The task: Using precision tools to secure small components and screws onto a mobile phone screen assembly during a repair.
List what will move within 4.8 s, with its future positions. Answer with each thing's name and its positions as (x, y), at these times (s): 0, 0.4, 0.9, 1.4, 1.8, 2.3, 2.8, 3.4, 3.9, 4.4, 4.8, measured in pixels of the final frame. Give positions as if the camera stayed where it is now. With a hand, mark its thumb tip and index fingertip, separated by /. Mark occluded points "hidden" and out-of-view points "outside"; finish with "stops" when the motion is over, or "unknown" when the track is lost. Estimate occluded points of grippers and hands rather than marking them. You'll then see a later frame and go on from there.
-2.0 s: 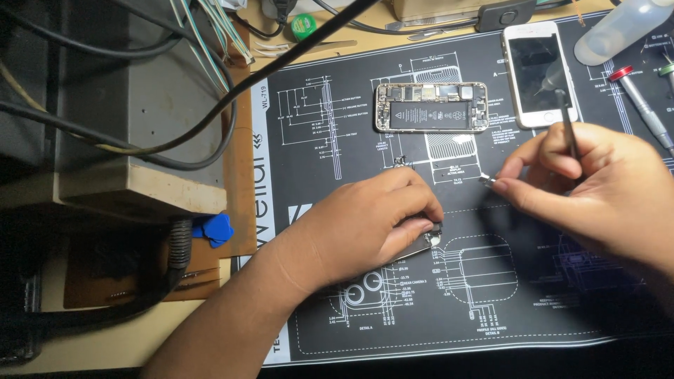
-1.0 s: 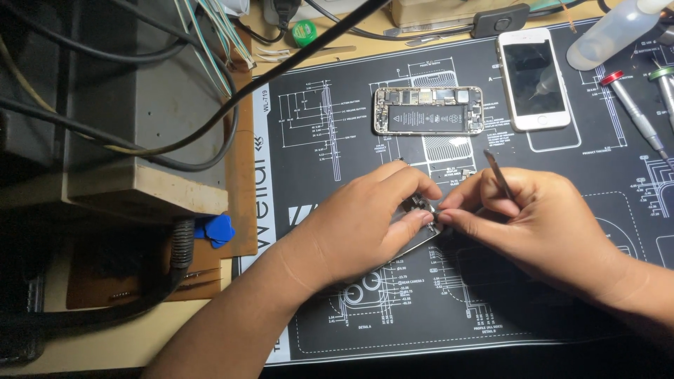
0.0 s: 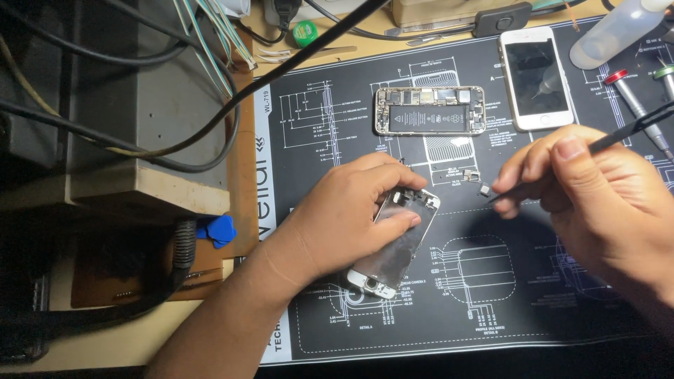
white phone screen assembly: (394, 246) (394, 249) (394, 249) (406, 245) (408, 248) (411, 248) (410, 249) (408, 250) (410, 251) (413, 246) (421, 244)
black precision tweezers: (584, 153) (553, 171) (533, 185) (549, 196) (552, 203) (554, 197) (554, 194) (555, 204) (555, 195) (550, 198) (548, 194)
left hand: (412, 217)/(424, 189) (412, 226)/(420, 203) (413, 224)/(423, 204) (420, 223)/(425, 190) (422, 226)/(425, 195) (422, 225)/(423, 194) (424, 226)/(425, 198) (423, 228)/(425, 197) (425, 229)/(425, 198) (424, 222)/(423, 189) (430, 223)/(426, 189)
right hand: (557, 146)/(530, 182) (496, 183)/(476, 166) (487, 192)/(466, 178) (503, 202)/(483, 190) (504, 207)/(481, 196) (509, 205)/(485, 190) (508, 204)/(486, 192) (505, 213)/(485, 201) (505, 207)/(484, 192) (503, 207)/(485, 187) (501, 203)/(489, 191)

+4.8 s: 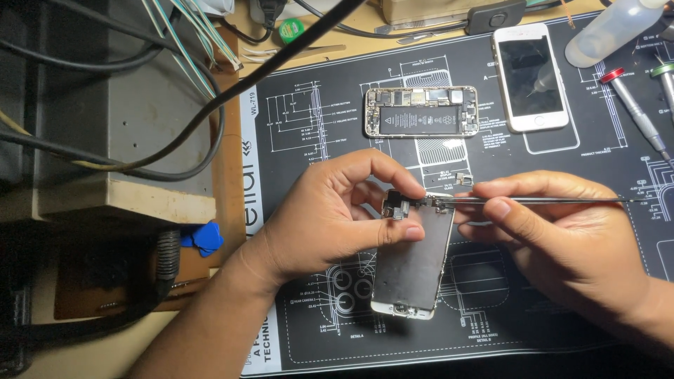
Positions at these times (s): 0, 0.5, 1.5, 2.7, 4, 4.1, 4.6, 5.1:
white phone screen assembly: (412, 255) (412, 259) (409, 258) (415, 269) (413, 265) (413, 267) (409, 281) (412, 281)
black precision tweezers: (542, 200) (553, 213) (524, 191) (537, 214) (548, 220) (550, 225) (553, 251) (556, 257)
left hand: (420, 232)/(416, 197) (422, 237)/(419, 203) (414, 230)/(413, 194) (417, 241)/(418, 200) (425, 238)/(430, 200) (425, 238)/(433, 200) (424, 246)/(436, 205) (424, 251)/(437, 209)
right hand: (495, 210)/(482, 196) (501, 218)/(492, 213) (480, 200)/(465, 187) (488, 220)/(474, 205) (499, 224)/(487, 209) (496, 228)/(485, 213) (497, 254)/(486, 239) (498, 260)/(482, 238)

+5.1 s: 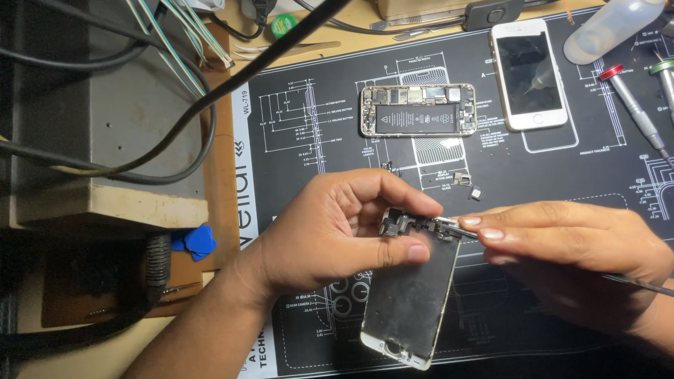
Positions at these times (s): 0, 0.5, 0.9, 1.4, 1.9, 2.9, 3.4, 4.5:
white phone screen assembly: (411, 288) (413, 291) (416, 294) (418, 268) (416, 251) (448, 272) (447, 267) (465, 279)
black precision tweezers: (558, 262) (558, 266) (560, 272) (559, 223) (549, 192) (570, 275) (565, 284) (557, 318)
left hand: (423, 257)/(436, 213) (426, 259)/(436, 217) (427, 264)/(441, 221) (428, 248)/(438, 207) (425, 220)/(433, 185) (436, 266)/(454, 262) (440, 264)/(447, 254) (433, 280)/(456, 285)
right hand: (499, 265)/(482, 243) (495, 270)/(480, 245) (491, 281)/(484, 248) (500, 233)/(488, 212) (487, 199)/(474, 193) (564, 288)/(545, 265) (522, 300)/(517, 271) (519, 343)/(516, 313)

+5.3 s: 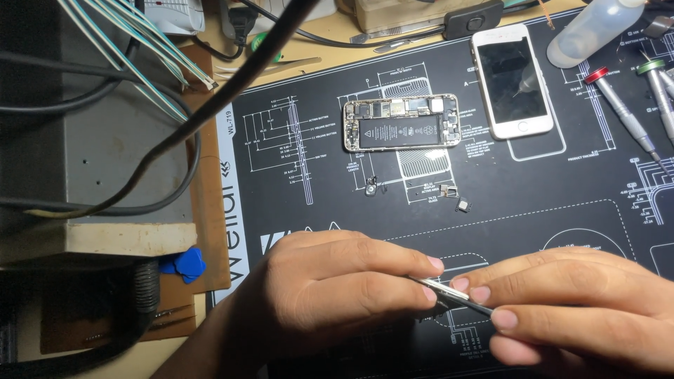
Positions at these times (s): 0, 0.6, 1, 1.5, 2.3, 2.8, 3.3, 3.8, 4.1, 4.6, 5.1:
white phone screen assembly: (438, 297) (440, 300) (437, 296) (423, 282) (425, 265) (437, 271) (436, 273) (443, 277) (443, 275) (436, 274) (437, 277)
black precision tweezers: (537, 332) (541, 335) (553, 328) (570, 279) (569, 234) (563, 286) (555, 280) (564, 303) (565, 300) (564, 293) (562, 299)
left hand: (400, 302)/(428, 305) (396, 316)/(435, 300) (402, 300)/(425, 299) (413, 282)/(418, 265) (415, 265)/(416, 252) (413, 282)/(430, 275) (423, 278)/(427, 262) (415, 292)/(432, 284) (413, 293)/(431, 281) (409, 284)/(428, 277) (414, 281)/(429, 280)
right hand: (505, 354)/(490, 321) (503, 366)/(486, 320) (520, 347)/(504, 313) (525, 284)/(503, 257) (510, 241)/(504, 229) (479, 289)/(476, 267) (479, 286)/(474, 262) (488, 305)/(475, 284) (486, 303)/(479, 277) (483, 288)/(475, 269) (489, 297)/(474, 276)

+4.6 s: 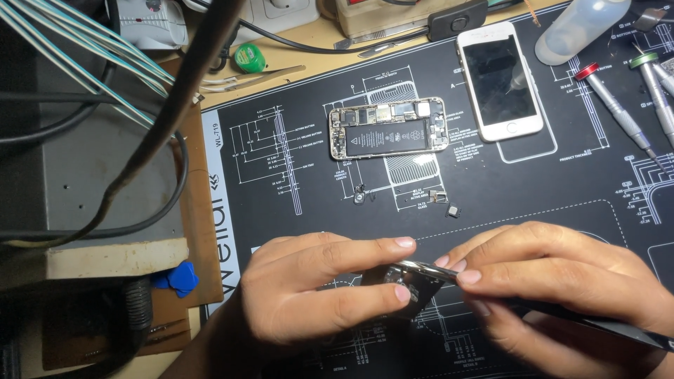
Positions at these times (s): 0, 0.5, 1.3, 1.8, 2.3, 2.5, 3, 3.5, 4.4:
white phone screen assembly: (415, 290) (417, 292) (411, 287) (413, 288) (399, 285) (400, 284) (395, 270) (391, 264) (388, 259)
black precision tweezers: (546, 307) (544, 313) (539, 301) (543, 307) (536, 261) (537, 260) (535, 226) (532, 218) (523, 193)
left hand: (386, 301)/(408, 292) (393, 297)/(408, 295) (382, 289)/(403, 288) (381, 285)/(401, 288) (371, 273)/(400, 261) (378, 268)/(403, 254) (393, 263)/(399, 212) (389, 257)/(395, 205) (415, 278)/(394, 199)
right hand: (466, 301)/(456, 283) (472, 310)/(455, 290) (470, 304)/(451, 277) (460, 300)/(446, 272) (465, 263)/(453, 249) (465, 262)/(454, 250) (472, 231)/(466, 224) (472, 222)/(471, 221) (459, 213)/(458, 210)

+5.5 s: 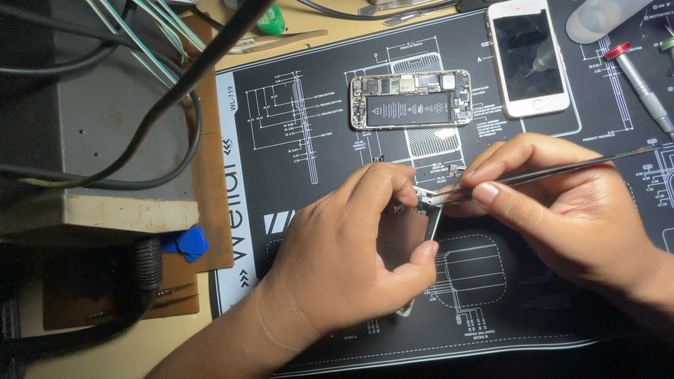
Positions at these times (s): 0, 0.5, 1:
white phone screen assembly: (406, 240) (397, 244) (393, 240)
left hand: (425, 252)/(410, 189) (412, 247)/(393, 208) (410, 241)/(386, 205)
right hand: (482, 191)/(475, 191) (432, 330)/(424, 311) (401, 311)/(390, 294)

